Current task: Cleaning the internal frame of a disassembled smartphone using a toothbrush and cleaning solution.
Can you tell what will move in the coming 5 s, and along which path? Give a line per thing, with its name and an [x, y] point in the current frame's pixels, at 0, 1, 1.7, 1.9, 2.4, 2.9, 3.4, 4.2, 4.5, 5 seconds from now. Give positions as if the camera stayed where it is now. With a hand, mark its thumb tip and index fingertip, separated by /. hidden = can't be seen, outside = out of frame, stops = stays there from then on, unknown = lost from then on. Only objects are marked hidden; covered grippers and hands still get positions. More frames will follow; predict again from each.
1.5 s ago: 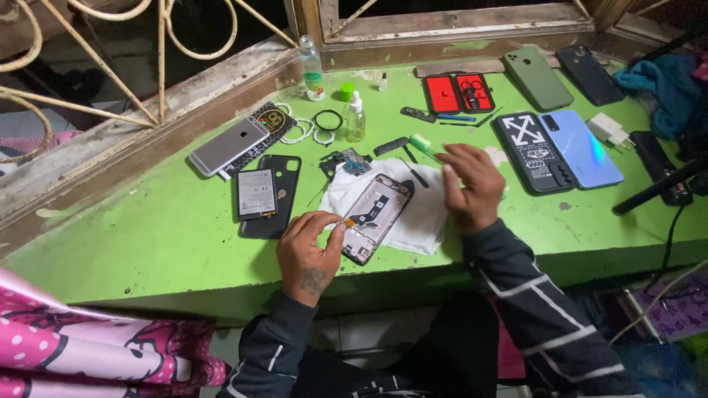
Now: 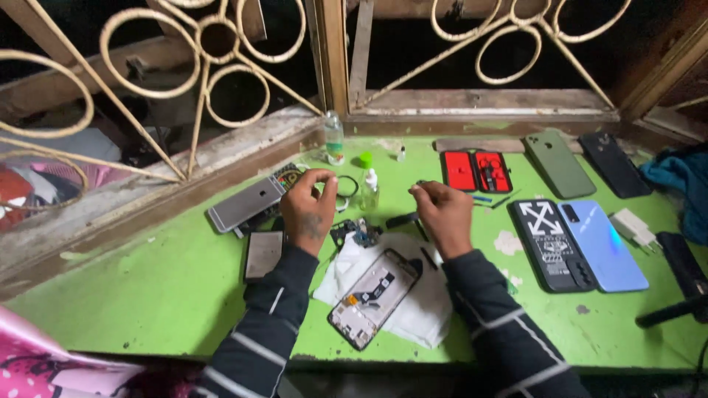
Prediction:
clear plastic bottle with green label: [333, 138] [316, 139] [375, 214] [374, 210] [378, 210] [382, 209] [384, 212] [382, 210] [381, 212] [379, 217]
green toothbrush: [503, 281] [503, 281] [503, 281] [503, 281] [441, 218] [438, 221] [417, 197] [396, 216] [397, 218] [400, 222]
left hand: [331, 181]/[331, 178] [324, 141]/[307, 128] [383, 217]/[382, 202] [381, 213]/[380, 199] [387, 214]/[384, 199] [389, 213]/[386, 199] [392, 215]/[389, 198] [387, 218]/[387, 193] [386, 224]/[386, 199] [383, 228]/[387, 204]
right hand: [415, 187]/[414, 190] [417, 166]/[417, 155] [438, 191]/[437, 192] [457, 219]/[460, 225] [452, 227]/[453, 229] [452, 243]/[450, 235] [452, 217]/[449, 208] [432, 231]/[418, 213] [427, 231]/[414, 214] [427, 237]/[415, 222]

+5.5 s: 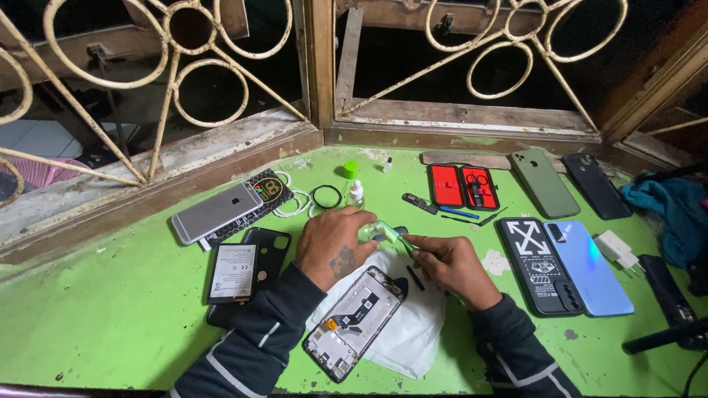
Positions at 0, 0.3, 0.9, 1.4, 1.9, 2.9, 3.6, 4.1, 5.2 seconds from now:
clear plastic bottle with green label: [367, 232] [361, 219] [300, 132] [310, 140] [314, 144] [315, 157] stops
green toothbrush: [410, 250] [434, 248] [436, 249] [437, 244] [439, 243] [443, 264] [428, 376] outside outside
left hand: [373, 244]/[376, 220] [376, 226]/[374, 205] [317, 126]/[311, 121] [325, 141]/[314, 131] [333, 153]/[311, 130] [346, 338]/[346, 303] [325, 330]/[348, 306] [321, 326]/[346, 307] [348, 304]/[348, 297]
right hand: [419, 256]/[404, 239] [431, 240]/[420, 223] [431, 246]/[418, 224] [428, 245]/[415, 224] [427, 245]/[416, 223] [432, 248]/[420, 225] [441, 311]/[430, 272] [444, 339]/[429, 304] [421, 363]/[397, 339]

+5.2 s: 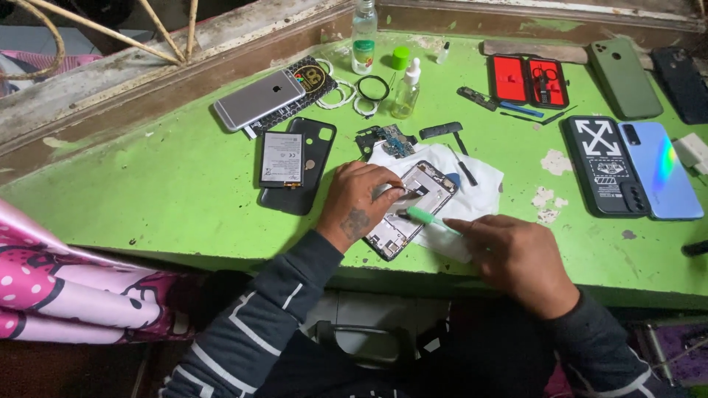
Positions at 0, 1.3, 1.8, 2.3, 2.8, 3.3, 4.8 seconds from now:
green toothbrush: [454, 231] [476, 211] [465, 200] [468, 182] [474, 192] [444, 197] [409, 243]
left hand: [400, 192]/[400, 185] [396, 199]/[402, 187] [389, 214]/[397, 207] [386, 221]/[391, 218] [393, 245]/[385, 227] [395, 253]/[380, 234] [392, 255]/[359, 193]
right hand: [473, 247]/[450, 224] [493, 229]/[477, 202] [478, 212]/[462, 192] [479, 194]/[462, 174] [492, 203]/[469, 186] [463, 203]/[440, 190] [428, 252]/[406, 239]

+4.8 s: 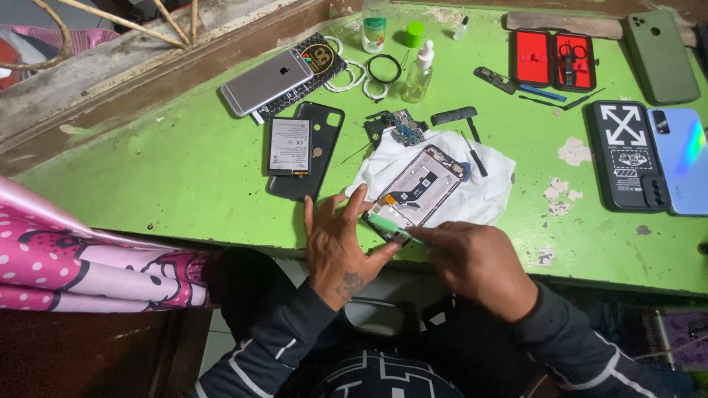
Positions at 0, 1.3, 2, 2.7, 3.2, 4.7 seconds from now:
green toothbrush: [412, 237] [439, 253] [442, 251] [444, 250] [443, 249] [459, 199]
left hand: [396, 246]/[362, 187] [399, 248]/[373, 191] [380, 203]/[387, 193] [404, 191]/[405, 183] [412, 182]/[407, 174] [416, 185]/[410, 175]
right hand: [430, 247]/[408, 233] [459, 260]/[438, 248] [463, 263]/[444, 242] [462, 263]/[443, 242] [461, 261]/[443, 240] [476, 213]/[463, 194]

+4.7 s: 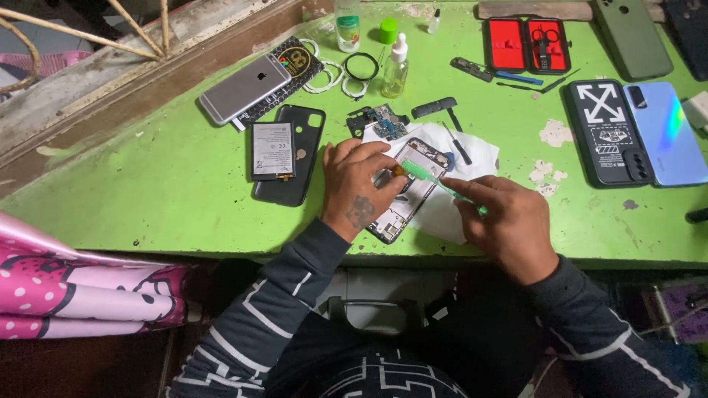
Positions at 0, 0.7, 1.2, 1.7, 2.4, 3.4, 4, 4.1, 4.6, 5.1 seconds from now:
green toothbrush: [445, 188] [446, 195] [456, 198] [441, 212] [437, 216] [449, 194] [447, 196] [457, 185] [443, 193] [449, 193]
left hand: [401, 178]/[395, 169] [403, 189]/[399, 174] [407, 187]/[400, 172] [383, 166]/[387, 166] [371, 192]/[378, 184] [390, 177]/[392, 176] stops
right hand: [463, 200]/[448, 182] [464, 206]/[448, 188] [471, 212]/[457, 194] [460, 220]/[441, 211] [455, 227]/[437, 210] [467, 210]/[451, 189] [463, 210]/[450, 194] [473, 201]/[459, 183] [459, 211]/[445, 190] [466, 209]/[451, 190]

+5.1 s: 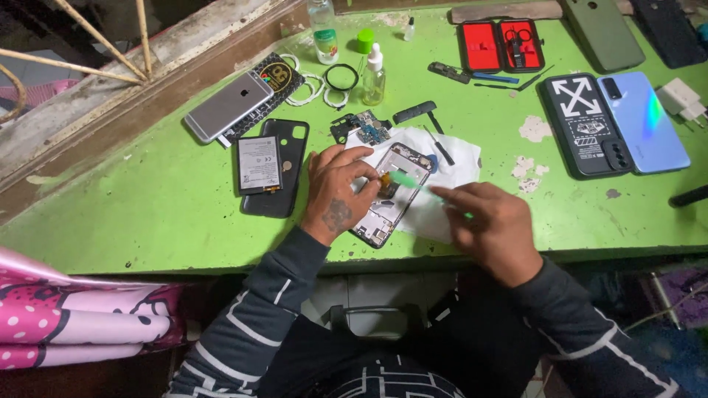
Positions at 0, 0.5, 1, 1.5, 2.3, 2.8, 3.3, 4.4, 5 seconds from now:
green toothbrush: [433, 195] [441, 205] [425, 191] [434, 184] [429, 221] [439, 220] [431, 231] [406, 236] [385, 238]
left hand: [375, 183]/[374, 182] [375, 180]/[373, 180] [375, 182]/[373, 182] [375, 182]/[373, 182] [375, 181]/[372, 181] [351, 184]/[366, 170] [348, 244]/[359, 235] [344, 244]/[341, 205] [346, 243]/[332, 197]
right hand: [450, 209]/[434, 191] [462, 222]/[444, 204] [441, 203]/[424, 186] [448, 202]/[436, 183] [449, 234]/[430, 217] [460, 237]/[438, 214] [453, 241]/[433, 228] [423, 243]/[404, 233] [405, 244]/[384, 232]

